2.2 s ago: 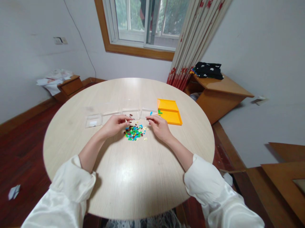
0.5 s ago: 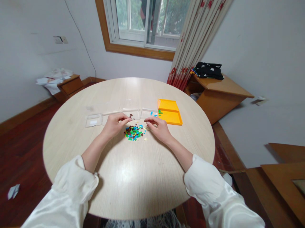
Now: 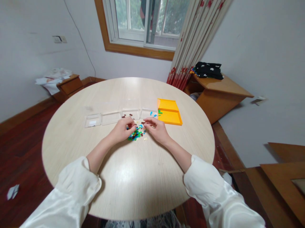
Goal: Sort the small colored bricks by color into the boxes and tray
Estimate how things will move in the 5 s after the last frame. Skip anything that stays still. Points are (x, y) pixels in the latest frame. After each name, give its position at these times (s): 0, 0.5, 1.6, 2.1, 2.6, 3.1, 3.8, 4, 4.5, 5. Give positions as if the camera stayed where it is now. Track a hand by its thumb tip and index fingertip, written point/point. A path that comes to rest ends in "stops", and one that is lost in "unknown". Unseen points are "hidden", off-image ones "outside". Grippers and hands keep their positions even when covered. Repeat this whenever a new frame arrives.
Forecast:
small dark brown brick: (143, 123) (140, 123) (126, 116) (126, 116) (126, 116) hidden hidden hidden hidden hidden
small brown brick: hidden hidden hidden hidden hidden (142, 135) (142, 134) (143, 134) (144, 126) hidden
left hand: (136, 126)/(133, 130) (141, 124)/(141, 126) (124, 115)/(126, 115) (124, 115)/(126, 114) (124, 115)/(126, 115) (125, 116)/(127, 116) (130, 117)/(131, 118) (129, 117)/(131, 118) (141, 128)/(140, 127) (142, 128)/(142, 128)
right hand: (143, 124)/(142, 121) (142, 126)/(142, 122) (143, 135)/(141, 136) (142, 137)/(143, 135) (141, 137)/(142, 135) (143, 137)/(142, 136) (143, 134)/(143, 135) (143, 137)/(142, 137) (143, 127)/(143, 130) (142, 126)/(141, 130)

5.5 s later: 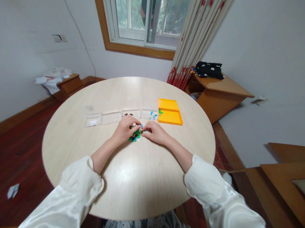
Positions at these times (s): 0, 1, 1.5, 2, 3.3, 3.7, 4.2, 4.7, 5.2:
small brown brick: hidden (144, 122) (143, 123) (143, 122) (142, 123) (134, 116) (127, 115) hidden hidden
left hand: (141, 125)/(140, 126) (142, 124)/(141, 122) (144, 125)/(142, 122) (144, 124)/(142, 122) (143, 124)/(139, 122) (135, 118)/(135, 117) (125, 115)/(127, 112) (138, 123)/(139, 123) (143, 126)/(144, 127)
right hand: (142, 134)/(142, 132) (144, 125)/(143, 124) (145, 124)/(143, 124) (144, 124)/(141, 123) (144, 125)/(141, 125) (143, 133)/(143, 131) (141, 134)/(142, 134) (145, 126)/(142, 124) (144, 126)/(143, 125)

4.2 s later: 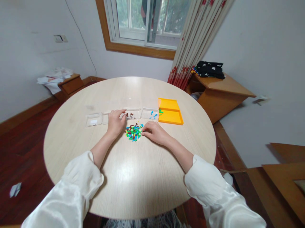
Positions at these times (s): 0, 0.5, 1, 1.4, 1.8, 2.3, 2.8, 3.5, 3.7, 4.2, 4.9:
left hand: (125, 115)/(127, 111) (139, 122)/(140, 122) (143, 126)/(144, 127) (140, 124)/(142, 125) (125, 114)/(125, 116) (124, 115)/(124, 117) (126, 115)/(125, 117) (128, 116)/(128, 119) (131, 118)/(130, 120) (130, 120)/(132, 122) (130, 124)/(132, 126)
right hand: (141, 133)/(142, 133) (145, 126)/(142, 124) (144, 126)/(144, 125) (144, 125)/(144, 124) (144, 126)/(142, 126) (139, 136)/(137, 136) (139, 137)/(135, 138) (140, 136)/(139, 138) (141, 131)/(139, 132) (147, 124)/(142, 123) (145, 126)/(140, 123)

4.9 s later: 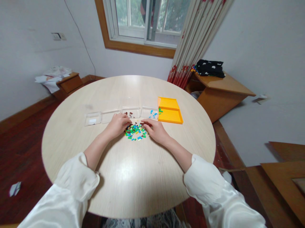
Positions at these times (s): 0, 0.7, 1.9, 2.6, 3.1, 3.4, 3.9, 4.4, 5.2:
left hand: (129, 124)/(131, 125) (130, 124)/(132, 126) (140, 123)/(138, 123) (139, 123)/(139, 124) (140, 123)/(137, 124) stops
right hand: (144, 125)/(139, 122) (143, 126)/(138, 123) (143, 125)/(138, 122) (142, 126)/(138, 123) (141, 127)/(138, 124) (141, 126)/(138, 124) (141, 126)/(138, 123) (140, 127)/(138, 124) (139, 128)/(139, 125)

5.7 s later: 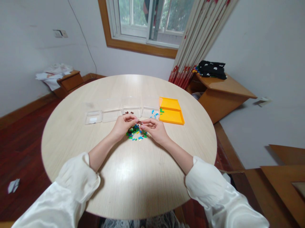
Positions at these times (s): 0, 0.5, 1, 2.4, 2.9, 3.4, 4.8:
long brown brick: (140, 122) (140, 122) (141, 122) (139, 122) (138, 122) (142, 121) (138, 111)
left hand: (141, 120)/(137, 122) (141, 119)/(141, 124) (141, 120)/(138, 124) (126, 111)/(127, 113) (125, 111)/(125, 105) (141, 124)/(141, 122) (130, 109)/(135, 111)

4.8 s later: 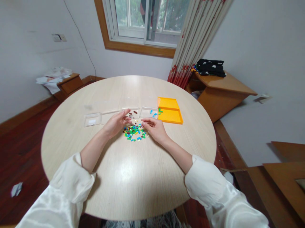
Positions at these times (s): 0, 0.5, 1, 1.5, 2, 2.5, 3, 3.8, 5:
left hand: (127, 110)/(132, 111) (127, 113)/(122, 121) (130, 124)/(136, 123) (131, 126)/(136, 127) (131, 126)/(134, 128) (130, 121)/(134, 122) (135, 121)/(134, 120) (138, 124)/(137, 122) (139, 125)/(139, 124)
right hand: (141, 124)/(140, 122) (146, 126)/(140, 126) (143, 127)/(139, 129) (143, 128)/(141, 129) (144, 128)/(141, 129) (144, 128)/(142, 129) (145, 129)/(143, 129) (143, 125)/(141, 125) (140, 124)/(141, 123)

